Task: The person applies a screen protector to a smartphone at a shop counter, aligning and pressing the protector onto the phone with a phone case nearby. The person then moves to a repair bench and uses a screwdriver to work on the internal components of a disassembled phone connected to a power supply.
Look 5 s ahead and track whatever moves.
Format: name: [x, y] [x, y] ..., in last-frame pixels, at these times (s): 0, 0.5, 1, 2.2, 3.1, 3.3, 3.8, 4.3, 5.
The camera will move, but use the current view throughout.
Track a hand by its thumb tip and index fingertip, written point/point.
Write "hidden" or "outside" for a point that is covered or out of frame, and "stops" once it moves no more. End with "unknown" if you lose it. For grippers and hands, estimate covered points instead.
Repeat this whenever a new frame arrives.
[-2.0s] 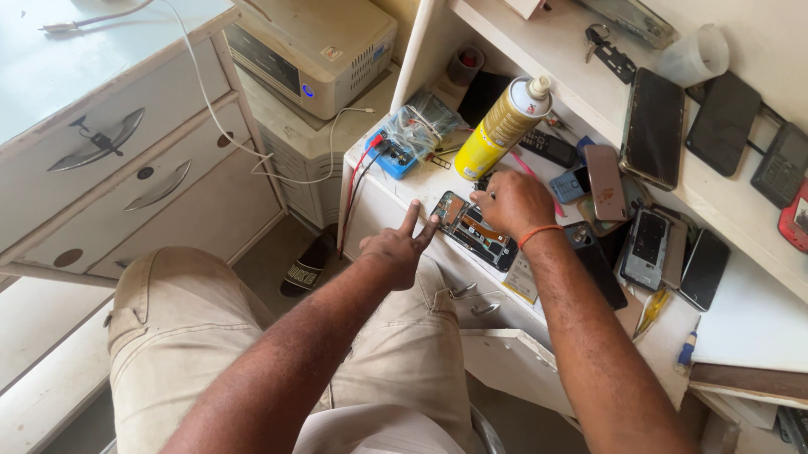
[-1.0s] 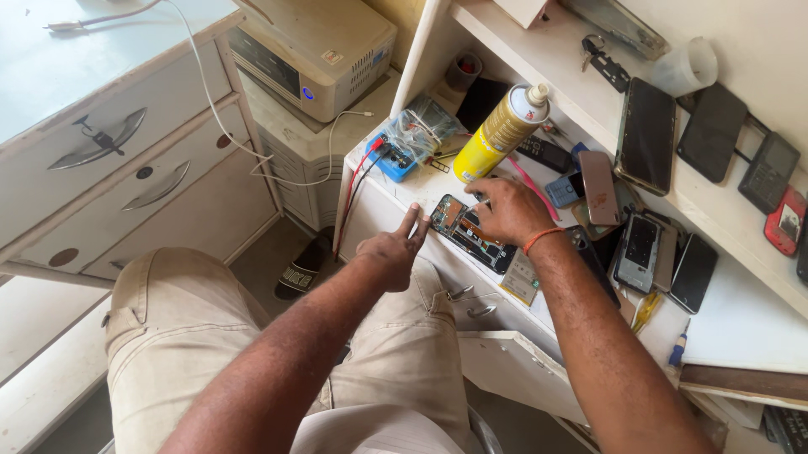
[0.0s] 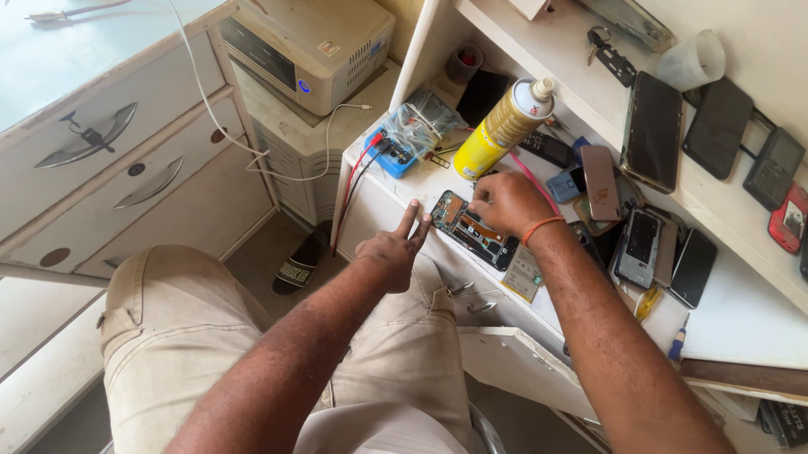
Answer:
silver precision screwdriver: [479, 204] [478, 207] [477, 209] [474, 211] [507, 213] hidden hidden hidden [553, 289]
left hand: [392, 276]/[429, 216] [393, 276]/[429, 216] [392, 275]/[429, 216] [391, 273]/[432, 216] [432, 206]/[432, 203] [443, 194]/[445, 189] [439, 202]/[445, 191] [440, 202]/[444, 191] [443, 212]/[445, 190]
right hand: [473, 207]/[481, 203] [478, 210]/[478, 205] [481, 211]/[475, 202] [484, 215]/[476, 211] [507, 223]/[506, 210] [539, 267]/[546, 249] [532, 284]/[542, 258] [533, 284]/[544, 258] [547, 281]/[571, 260]

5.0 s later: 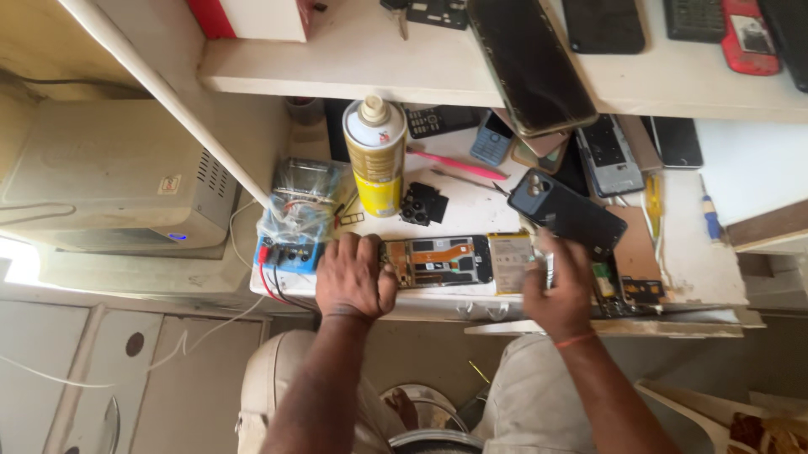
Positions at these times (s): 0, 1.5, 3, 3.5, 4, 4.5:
silver precision screwdriver: [549, 269] [432, 223] [443, 219] [471, 199] [425, 222] [424, 226]
right hand: [538, 262]/[546, 228] [417, 243]/[446, 191] [425, 235]/[460, 189] [456, 212]/[490, 166] [412, 237]/[443, 186] [408, 243]/[439, 195]

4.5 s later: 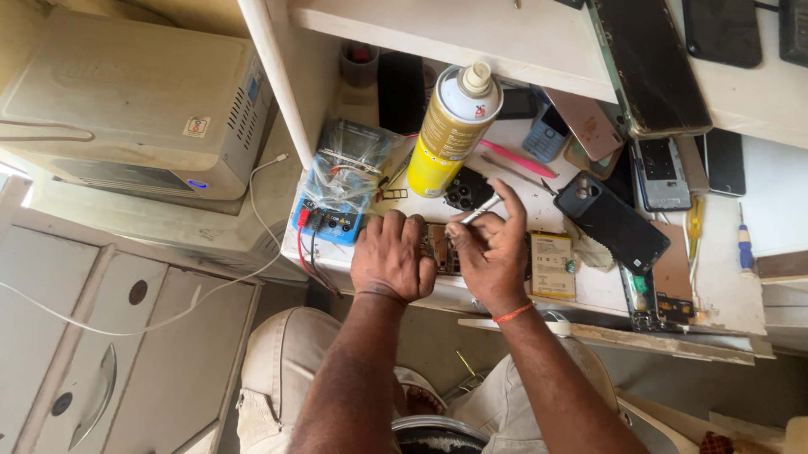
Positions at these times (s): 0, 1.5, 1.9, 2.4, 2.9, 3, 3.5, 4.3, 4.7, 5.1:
silver precision screwdriver: [476, 213] [480, 221] [464, 230] [459, 233] [457, 231] [458, 229] [459, 229] [467, 226] stops
left hand: [427, 258]/[416, 228] [443, 278]/[423, 221] stops
right hand: [455, 228]/[498, 184] [459, 236]/[501, 192] [448, 242]/[475, 200] [453, 244]/[458, 206] [458, 237]/[458, 202] [456, 235]/[455, 203] [456, 238]/[462, 197] [463, 232]/[469, 189] stops

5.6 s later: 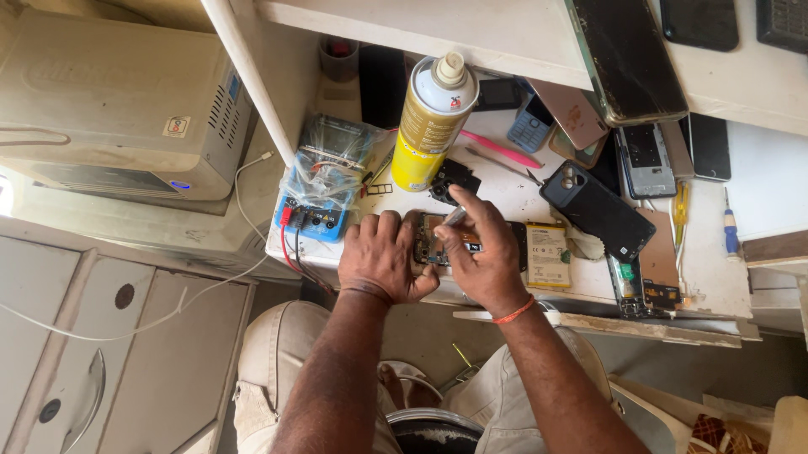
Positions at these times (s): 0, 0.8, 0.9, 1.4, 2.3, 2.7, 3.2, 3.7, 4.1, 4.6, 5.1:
silver precision screwdriver: [451, 219] [451, 221] [451, 221] [455, 217] [532, 200] [522, 203] [525, 202] [508, 217] [503, 224] stops
right hand: [442, 229]/[456, 187] [445, 231]/[459, 185] [446, 231]/[459, 184] [443, 230]/[460, 185] [520, 202]/[557, 179] [511, 206]/[545, 184] [513, 206]/[545, 189] [505, 223]/[516, 220] [514, 243]/[499, 217] [514, 246]/[480, 207] [516, 245]/[480, 209]

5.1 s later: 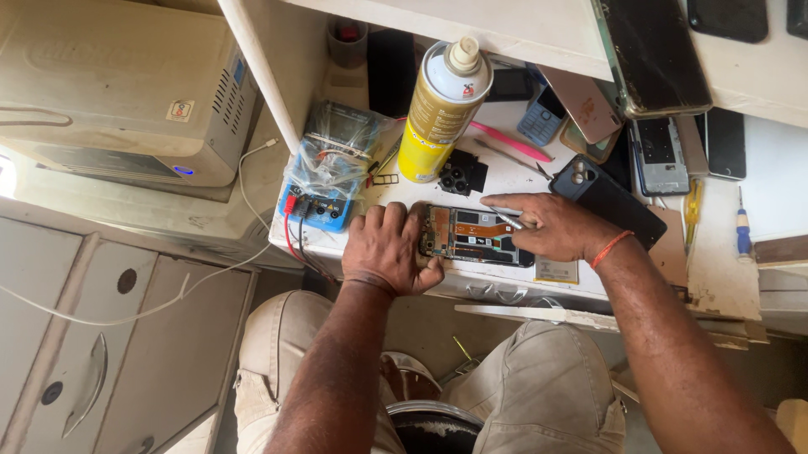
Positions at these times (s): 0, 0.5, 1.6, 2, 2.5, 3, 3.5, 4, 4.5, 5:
silver precision screwdriver: [508, 219] [508, 209] [513, 212] [526, 198] [516, 198] stops
right hand: [523, 240]/[487, 202] [520, 232]/[487, 193] [529, 240]/[492, 191] [529, 208]/[518, 189] [508, 216]/[501, 199] [469, 229]/[457, 229] [467, 229]/[452, 238] [482, 240]/[465, 234] [545, 181]/[546, 173] [532, 158]/[531, 156]

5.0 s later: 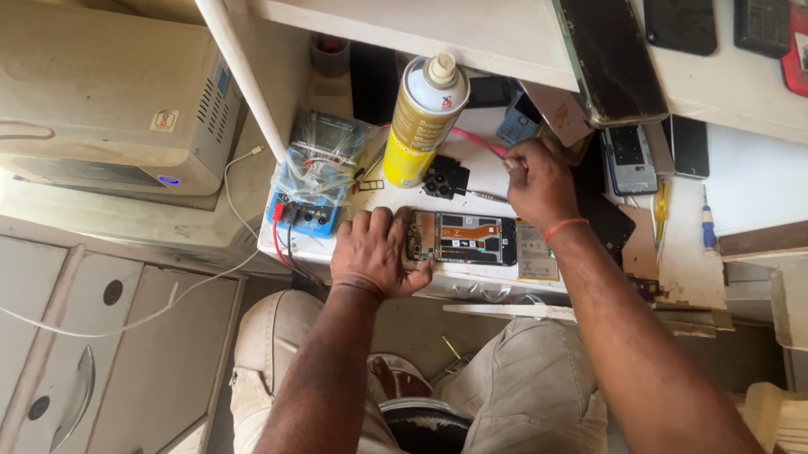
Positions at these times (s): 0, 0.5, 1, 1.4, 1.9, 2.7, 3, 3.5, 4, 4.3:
flat metal pry tool: [505, 158] [534, 180] [554, 238] [490, 241] [473, 239] [459, 299] [487, 266] [475, 233] [465, 214] [464, 256]
right hand: [511, 162]/[510, 161] [538, 199]/[535, 189] [563, 238]/[549, 231] [487, 241]/[476, 235] [462, 240]/[460, 239] [451, 303]/[451, 290] [484, 265]/[480, 260] [468, 234]/[466, 234] [455, 216]/[453, 220] [453, 255]/[448, 252]

